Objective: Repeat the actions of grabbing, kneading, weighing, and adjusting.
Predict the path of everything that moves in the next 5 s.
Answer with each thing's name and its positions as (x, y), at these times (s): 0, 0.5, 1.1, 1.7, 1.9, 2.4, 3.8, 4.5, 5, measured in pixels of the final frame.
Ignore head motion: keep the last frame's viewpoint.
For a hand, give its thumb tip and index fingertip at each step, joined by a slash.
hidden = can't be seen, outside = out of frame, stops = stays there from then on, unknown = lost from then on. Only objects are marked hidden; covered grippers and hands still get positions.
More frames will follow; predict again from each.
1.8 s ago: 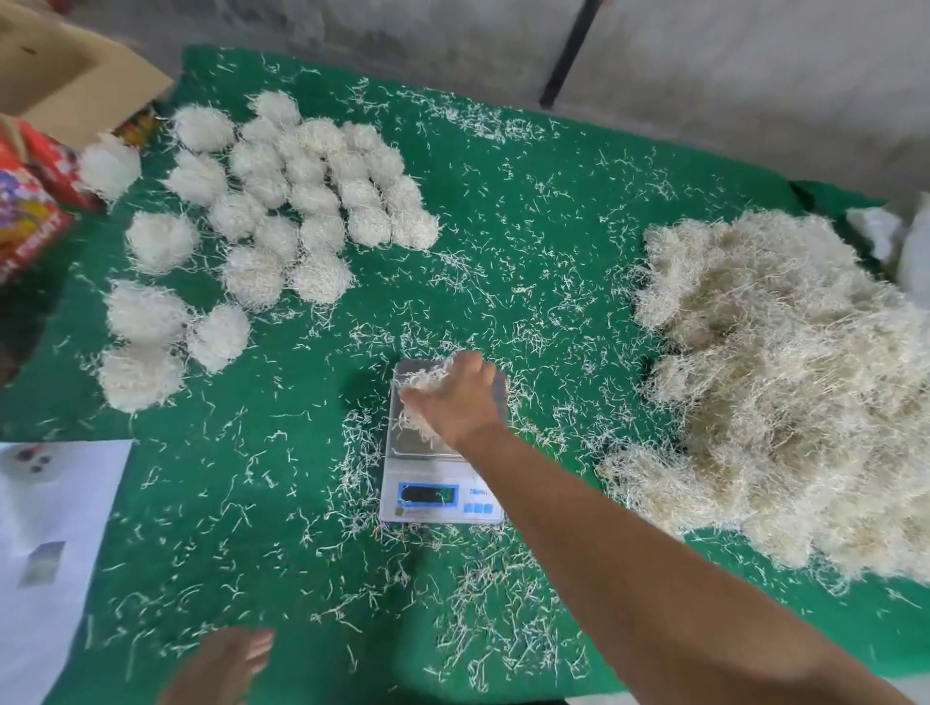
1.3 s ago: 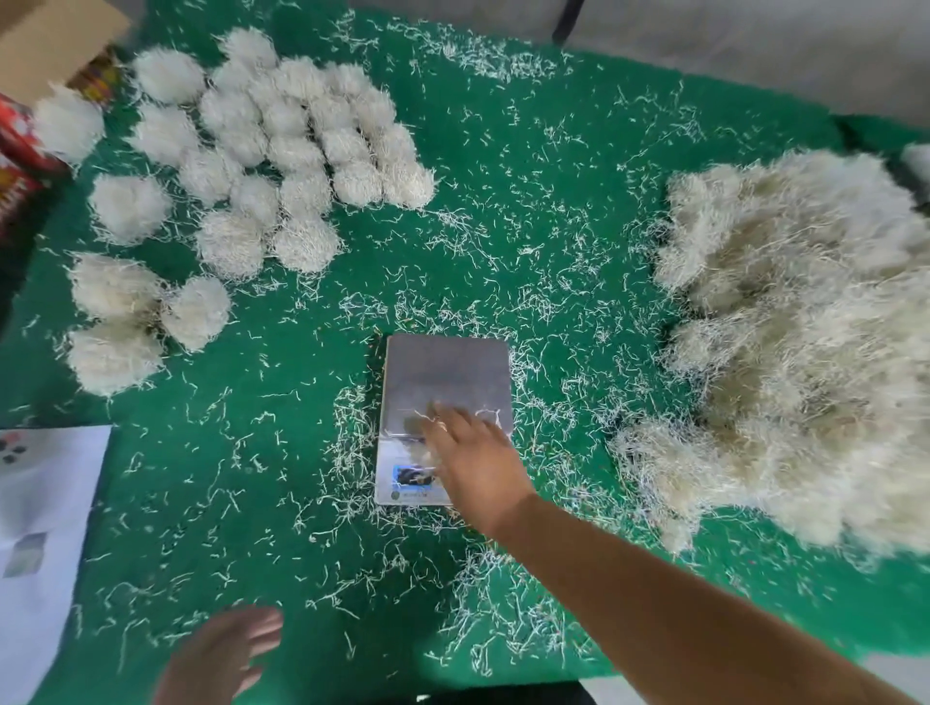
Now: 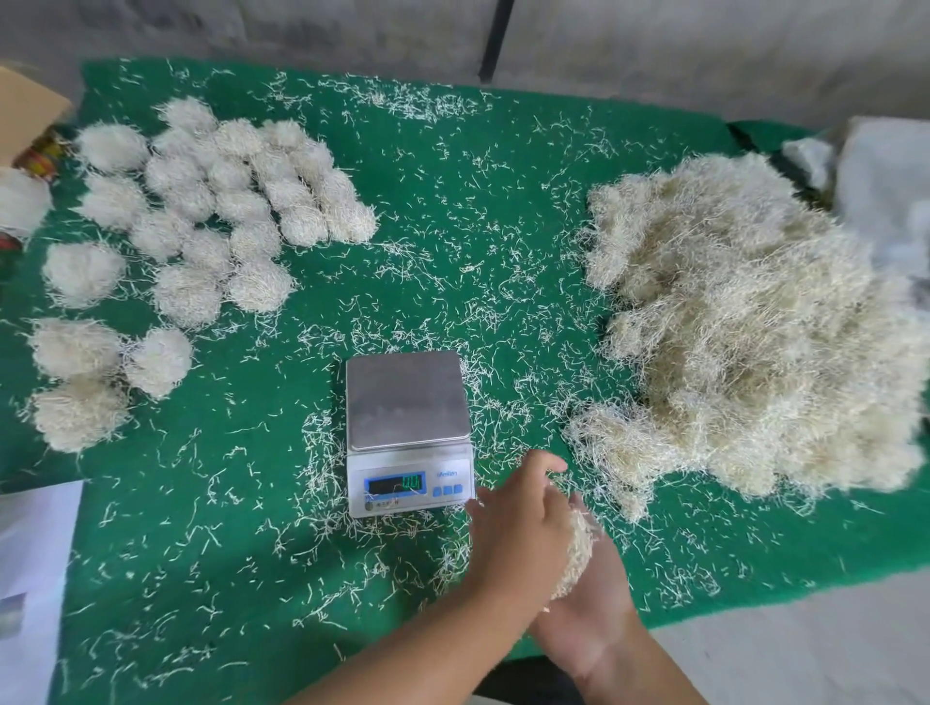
ball of white shredded strands: (573, 552) (560, 507) (547, 458) (400, 394) (408, 385) (416, 389) (433, 392) (500, 550) (384, 589)
left hand: (557, 490)/(579, 475) (634, 521)/(621, 472) (528, 392)/(520, 443) (390, 399)/(372, 373) (407, 381)/(380, 366) (305, 437)/(306, 424) (447, 426)/(433, 358) (537, 547)/(500, 460) (418, 583)/(365, 513)
right hand: (551, 511)/(520, 504) (612, 487)/(563, 454) (532, 456)/(523, 491) (401, 382)/(418, 389) (422, 375)/(432, 375) (510, 429)/(504, 428) (550, 569)/(542, 570) (530, 496)/(550, 552) (793, 392)/(780, 403)

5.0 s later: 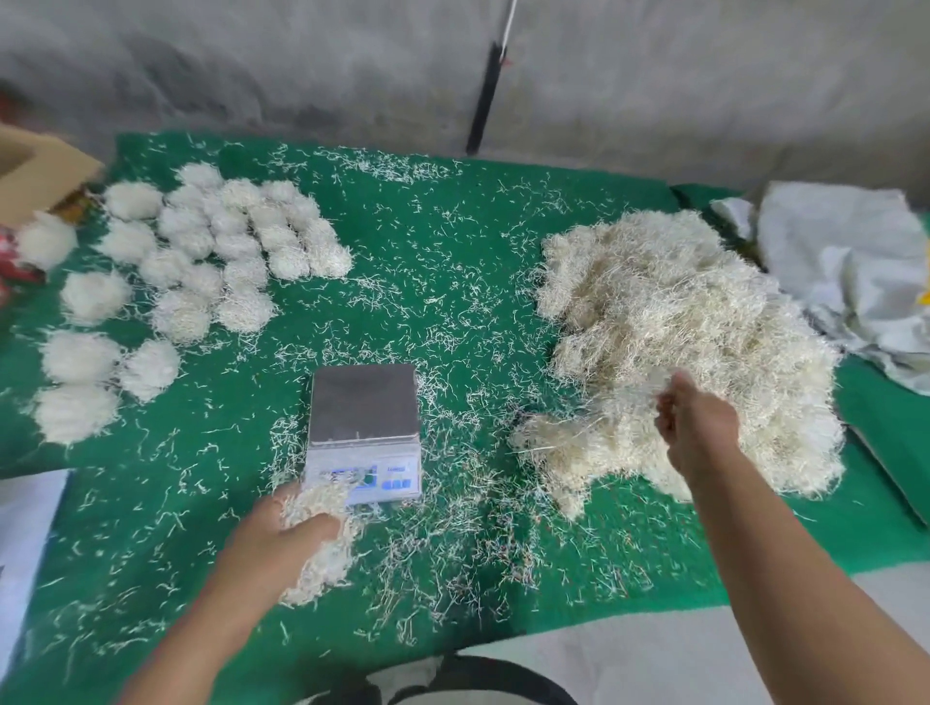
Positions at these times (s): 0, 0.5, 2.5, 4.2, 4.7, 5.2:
ball of white shredded strands: (318, 538) (531, 541) (368, 383) (374, 368) (359, 391) (359, 391)
left hand: (342, 521)/(306, 472) (554, 524)/(528, 531) (303, 610)/(321, 596) unknown
right hand: (667, 379)/(666, 393) (557, 478)/(589, 517) (380, 397)/(398, 350) (384, 386)/(381, 352) (475, 394)/(494, 367) (544, 427)/(540, 411)

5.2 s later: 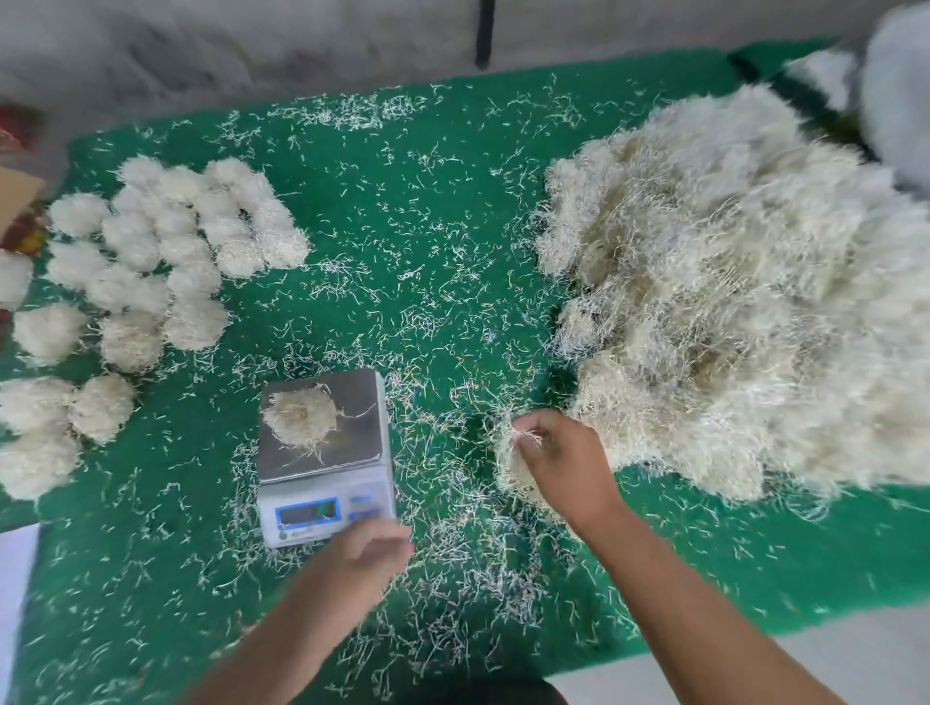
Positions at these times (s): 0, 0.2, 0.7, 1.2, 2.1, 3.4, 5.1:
small tuft of white shredded strands: (520, 462) (522, 493) (543, 512) (502, 469) (429, 502) (417, 532) (334, 407)
left hand: (423, 531)/(422, 520) (530, 448)/(492, 417) (548, 479)/(527, 515) (504, 484)/(470, 538) (419, 506)/(378, 548) (393, 459)/(392, 464) (243, 652)/(269, 647)
right hand: (521, 445)/(512, 427) (521, 468)/(512, 454) (570, 517)/(559, 504) (532, 468)/(507, 437) (435, 463)/(459, 502) (416, 452)/(343, 467) (546, 503)/(538, 486)

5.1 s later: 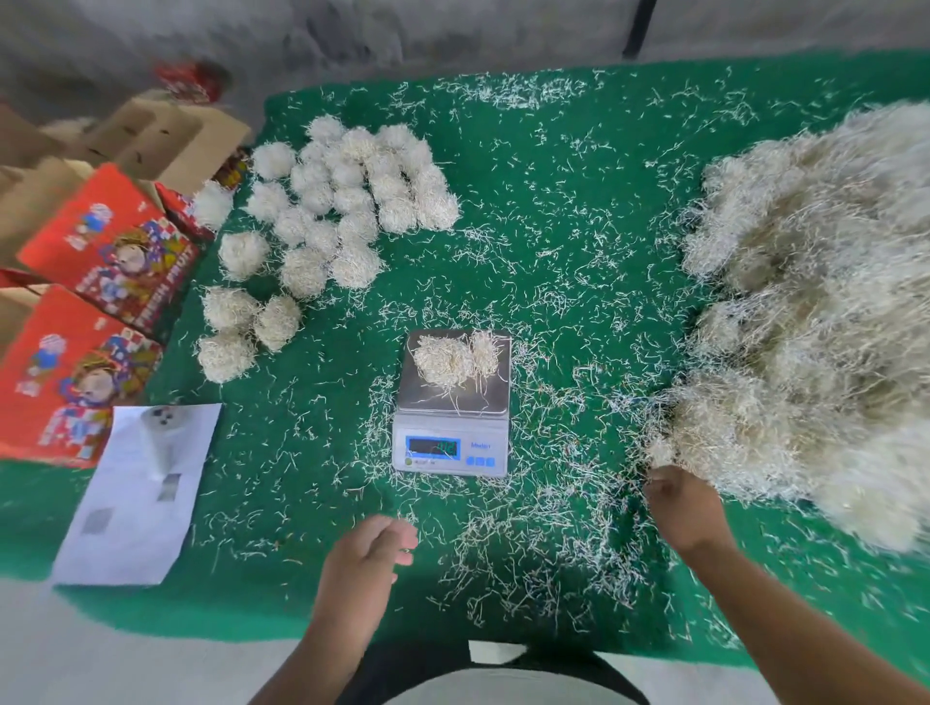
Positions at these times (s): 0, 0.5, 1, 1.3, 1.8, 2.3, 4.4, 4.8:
ball of white shredded strands: (443, 360) (443, 360) (471, 359) (465, 370) (546, 339) (755, 315) outside (878, 410)
left hand: (393, 538)/(414, 540) (413, 542)/(417, 546) (500, 385)/(501, 323) (466, 389)/(469, 368) (526, 282)/(561, 272) (745, 269)/(797, 182) outside (842, 259)/(929, 298)

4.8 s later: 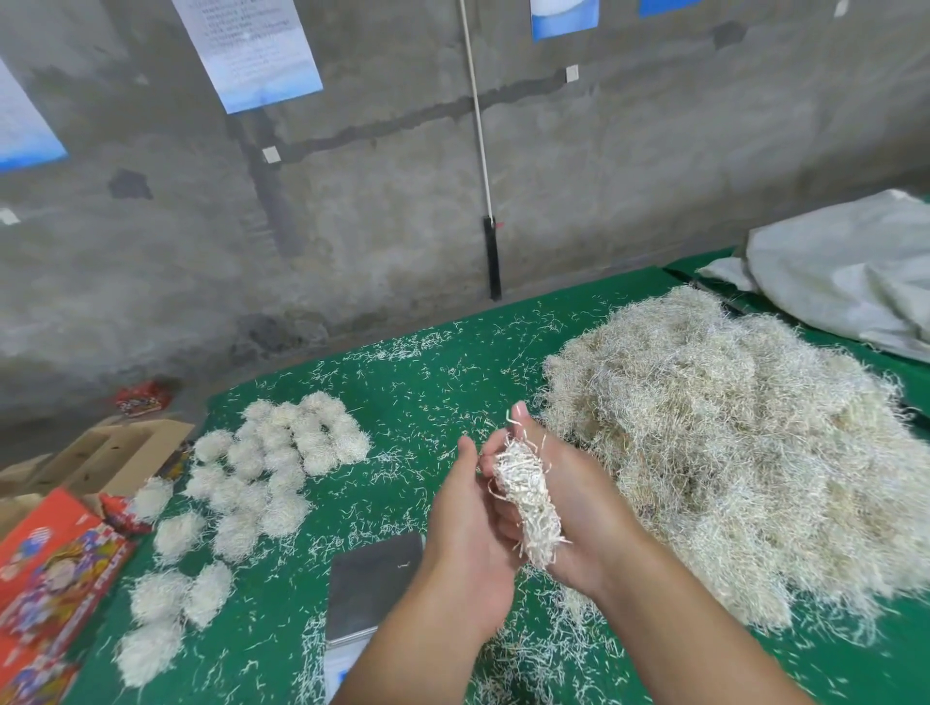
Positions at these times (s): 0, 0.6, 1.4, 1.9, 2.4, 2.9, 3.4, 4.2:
ball of white shredded strands: (527, 499) (479, 483) (463, 526) (401, 557) (349, 626) (335, 597) (369, 573) (369, 573)
left hand: (468, 433)/(521, 437) (490, 452)/(508, 462) (446, 474)/(438, 441) (400, 565)/(392, 539) (326, 617)/(317, 599) (249, 647)/(256, 646) outside outside
right hand: (528, 416)/(493, 441) (493, 438)/(458, 454) (465, 495)/(476, 532) (406, 526)/(403, 549) (340, 612)/(354, 595) (323, 576)/(355, 564) (393, 541)/(405, 540) (393, 546)/(388, 548)

